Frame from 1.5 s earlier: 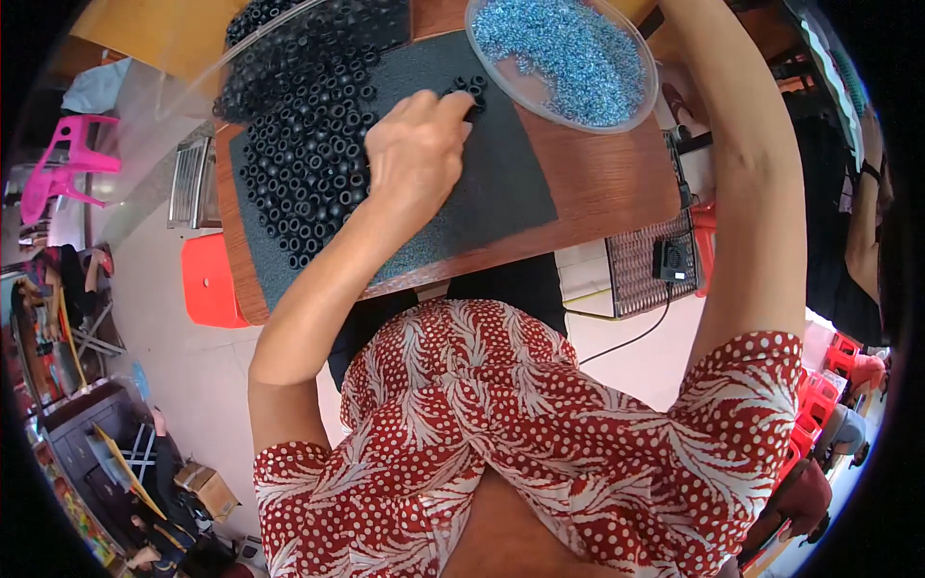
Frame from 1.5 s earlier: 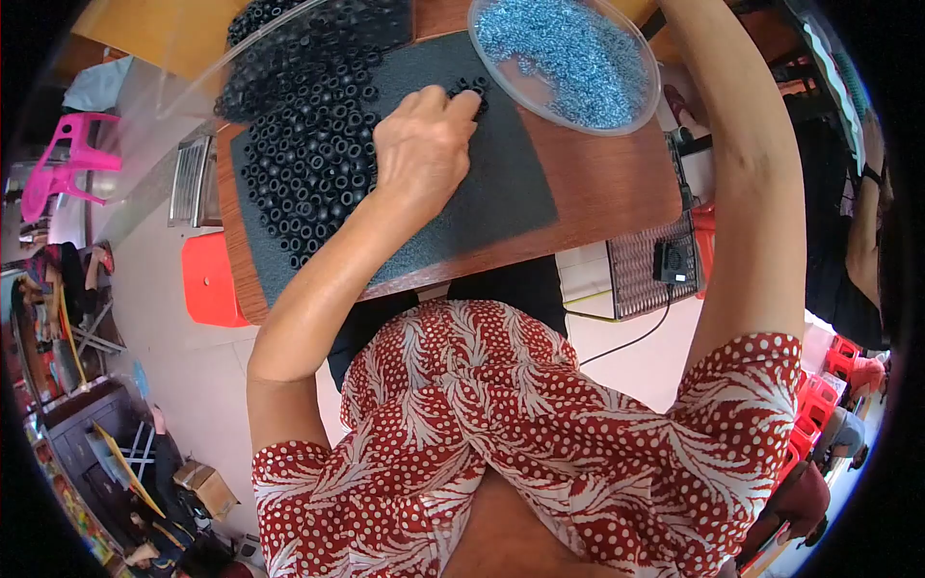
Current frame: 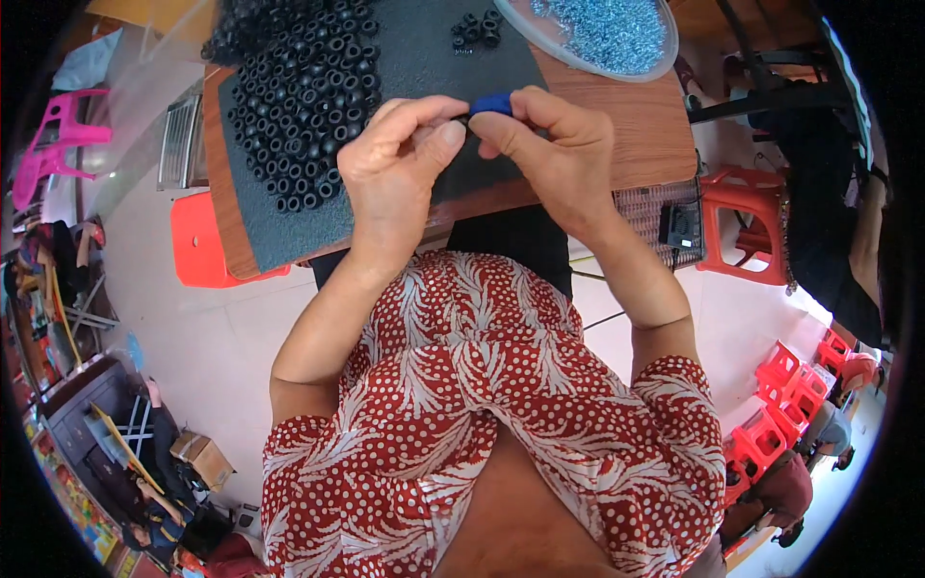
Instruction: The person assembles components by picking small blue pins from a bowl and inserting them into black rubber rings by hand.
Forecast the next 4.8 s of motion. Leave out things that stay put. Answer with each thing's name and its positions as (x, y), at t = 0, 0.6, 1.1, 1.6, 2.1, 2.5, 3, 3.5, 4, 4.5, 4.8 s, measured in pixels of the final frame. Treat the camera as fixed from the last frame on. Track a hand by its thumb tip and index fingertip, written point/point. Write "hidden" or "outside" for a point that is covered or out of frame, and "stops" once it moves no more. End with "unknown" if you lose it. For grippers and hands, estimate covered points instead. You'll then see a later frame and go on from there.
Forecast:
black rubber ring: (462, 123) (450, 138) (445, 137) (448, 126) (428, 150) (440, 153) (453, 161) (463, 151) (467, 158) (470, 171) (469, 171)
small blue pin: hidden hidden hidden hidden hidden (469, 137) (461, 156) hidden hidden hidden hidden
left hand: (459, 131)/(455, 107) (451, 146)/(448, 119) (445, 145)/(446, 118) (447, 128)/(443, 106) (424, 155)/(420, 130) (435, 157)/(429, 128) (454, 173)/(450, 142) (461, 159)/(460, 129) (469, 167)/(472, 143) (466, 171)/(474, 156) (462, 171)/(471, 155)
right hand: (484, 125)/(491, 130) (486, 58)/(503, 62) (486, 73)/(503, 73) (493, 113)/(499, 92) (481, 130)/(483, 113) (487, 151)/(503, 135) (474, 164)/(491, 154) (476, 147)/(485, 166) (479, 167)/(499, 147) (488, 46)/(487, 37) (480, 66)/(479, 59)

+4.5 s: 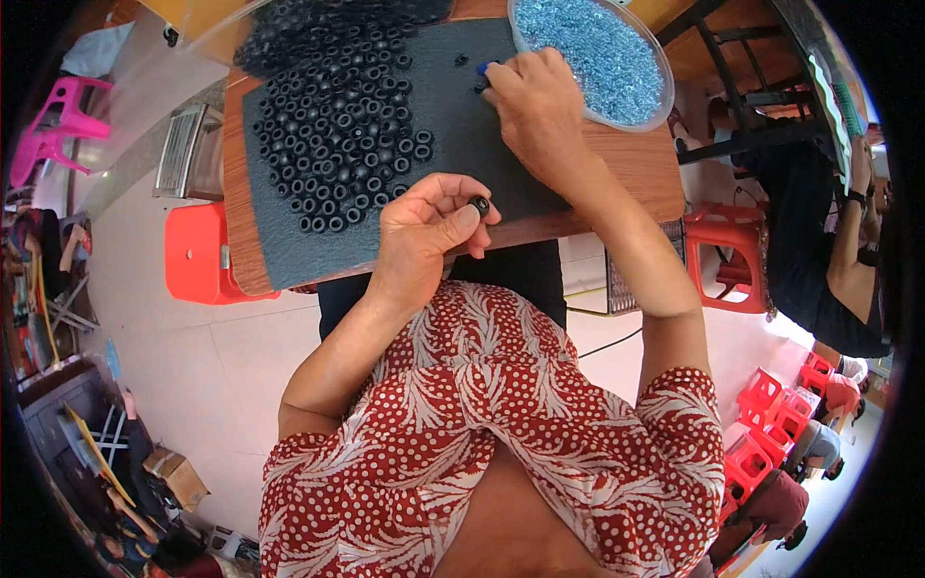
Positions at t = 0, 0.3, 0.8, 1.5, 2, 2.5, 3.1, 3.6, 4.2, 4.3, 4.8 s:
black rubber ring: (478, 205) (477, 205) (477, 202) (474, 202) (470, 186) (481, 191) (482, 194) (483, 195) (479, 196) (479, 195) (494, 197)
small black plug: hidden hidden hidden hidden (500, 150) (496, 192) (495, 193) (490, 195) hidden hidden hidden
left hand: (476, 205)/(481, 192) (472, 205)/(479, 191) (471, 204)/(479, 187) (469, 201)/(476, 185) (467, 187)/(473, 172) (480, 195)/(486, 178) (481, 198)/(487, 183) (485, 199)/(490, 187) (480, 200)/(482, 183) (479, 199)/(483, 183) (487, 191)/(494, 190)
right hand: (499, 91)/(499, 82) (489, 108)/(488, 102) (485, 102)/(495, 101) (500, 141)/(498, 128) (510, 159)/(525, 148) (513, 195)/(513, 178) (510, 199)/(513, 175) (505, 202)/(507, 185) (503, 202)/(511, 186) stops

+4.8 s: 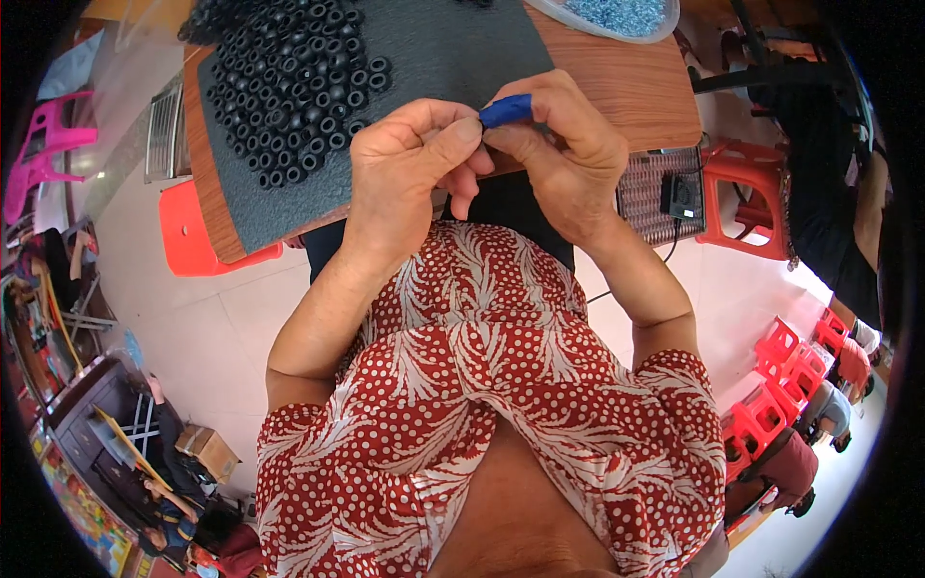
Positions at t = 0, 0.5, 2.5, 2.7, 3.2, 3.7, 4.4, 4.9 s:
black rubber ring: hidden hidden hidden hidden hidden (449, 96) (464, 126) (466, 125)
left hand: (469, 121)/(479, 120) (464, 102)/(477, 108) (460, 13)/outside (445, 27)/(462, 5) (430, 20)/(431, 2) (452, 106)/(452, 84) (468, 134)/(464, 118) (472, 135)/(467, 117)
right hand: (494, 137)/(504, 117) (472, 147)/(497, 117) unknown

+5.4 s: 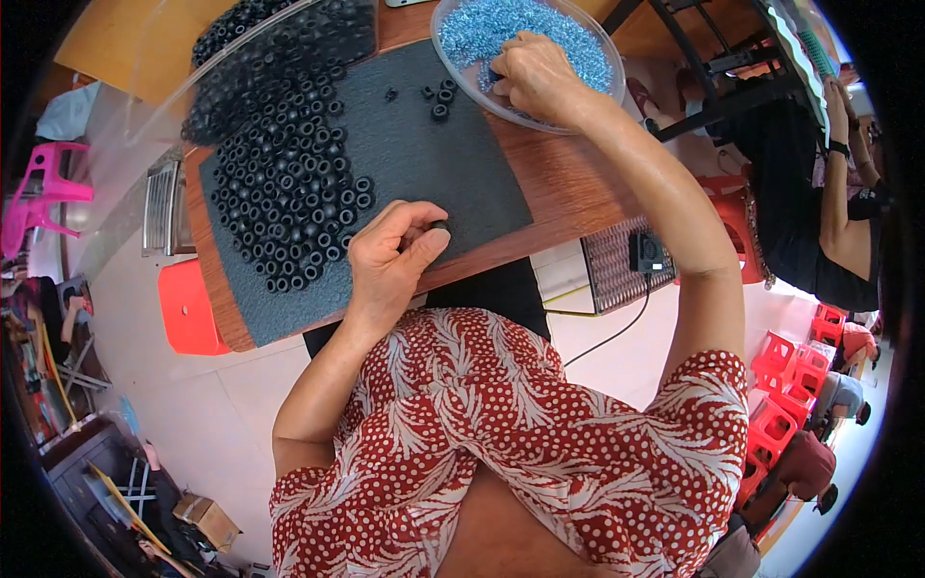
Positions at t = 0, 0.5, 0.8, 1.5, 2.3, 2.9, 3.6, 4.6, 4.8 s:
black rubber ring: (439, 227) (435, 221) (422, 192) (421, 194) (417, 193) (419, 189) (422, 191) (425, 175) (420, 173)
left hand: (445, 234)/(440, 218) (442, 229)/(437, 214) (419, 194)/(425, 183) (410, 191)/(420, 180) (404, 185)/(421, 178) (402, 183)/(417, 178) (407, 185)/(425, 177) (404, 170)/(424, 167) (400, 168)/(418, 164)
right hand: (505, 81)/(505, 74) (498, 83)/(503, 73) (498, 100)/(513, 91) (445, 194)/(464, 192) (437, 204)/(462, 202) (444, 207)/(456, 204) (440, 201)/(454, 205) (432, 162)/(449, 161) (434, 168)/(449, 162)

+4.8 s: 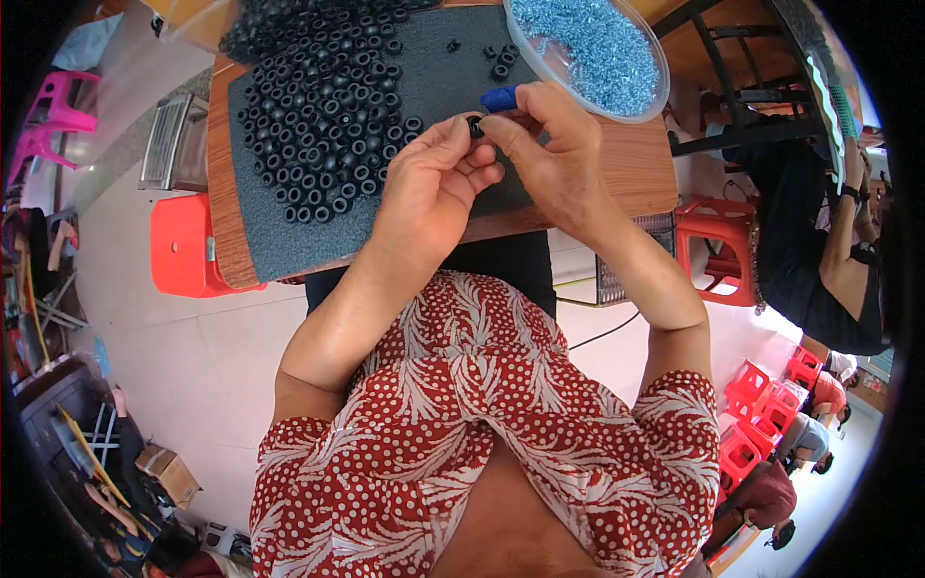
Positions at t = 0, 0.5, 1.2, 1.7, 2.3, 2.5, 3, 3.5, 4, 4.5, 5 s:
black rubber ring: (474, 127) (475, 126) (477, 154) (481, 158) (488, 148) (492, 151) (495, 161) (495, 159) (496, 163) (501, 174) (507, 181)
small black plug: (452, 46) (452, 46) (452, 46) (477, 80) (506, 126) (501, 138) (504, 152) (514, 155) (511, 160) (516, 170) hidden
left hand: (454, 119)/(473, 119) (456, 122)/(476, 115) (461, 147)/(484, 142) (466, 150)/(490, 148) (472, 143)/(492, 138) (480, 146)/(496, 138) (493, 160)/(501, 148) (490, 157)/(499, 146) (489, 162)/(498, 151) (486, 163)/(502, 161) (494, 169)/(509, 167)
right hand: (493, 124)/(510, 121) (498, 135)/(504, 118) (497, 78)/(497, 62) (473, 52)/(469, 45) (513, 131)/(525, 129) (510, 141)/(511, 136) (517, 156)/(516, 150) (519, 166)/(526, 136) (529, 166)/(534, 145) (533, 174)/(538, 155) (529, 185)/(536, 163)

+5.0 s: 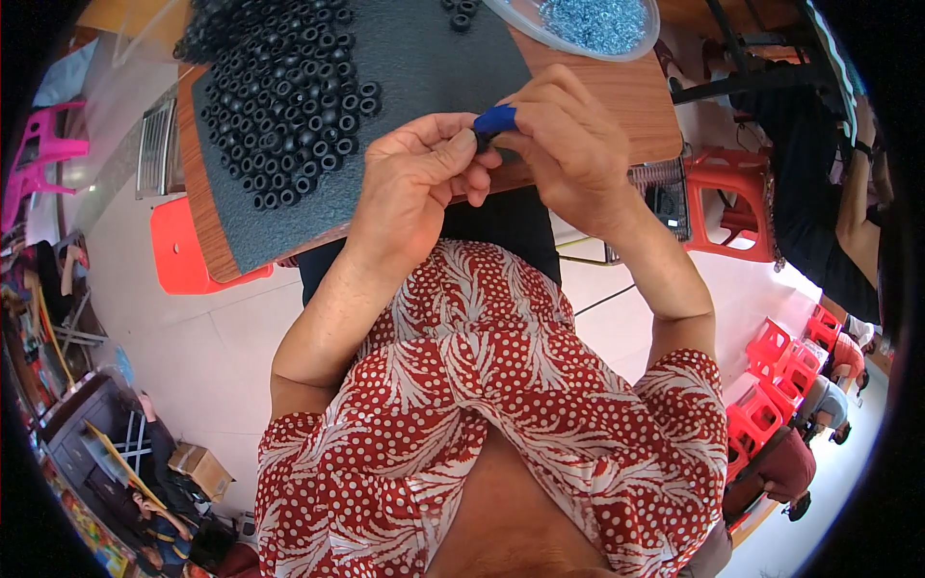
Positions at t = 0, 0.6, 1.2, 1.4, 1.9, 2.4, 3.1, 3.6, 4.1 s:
black rubber ring: (481, 140) (484, 134) (479, 126) (479, 130) (478, 139) (483, 146) (479, 147) (466, 128) (472, 139)
left hand: (465, 128)/(484, 124) (466, 126)/(479, 129) (461, 116)/(473, 115) (462, 117)/(476, 117) (456, 132)/(484, 159) (465, 138)/(490, 155) (468, 144)/(480, 148) (454, 124)/(467, 126) (458, 126)/(469, 142)
right hand: (508, 142)/(509, 117) (504, 146)/(507, 116) (460, 158)/(492, 133) (471, 148)/(498, 134) (480, 148)/(511, 143) (485, 158)/(515, 152) (475, 164)/(511, 157) (463, 155)/(504, 147) (476, 154)/(510, 153)

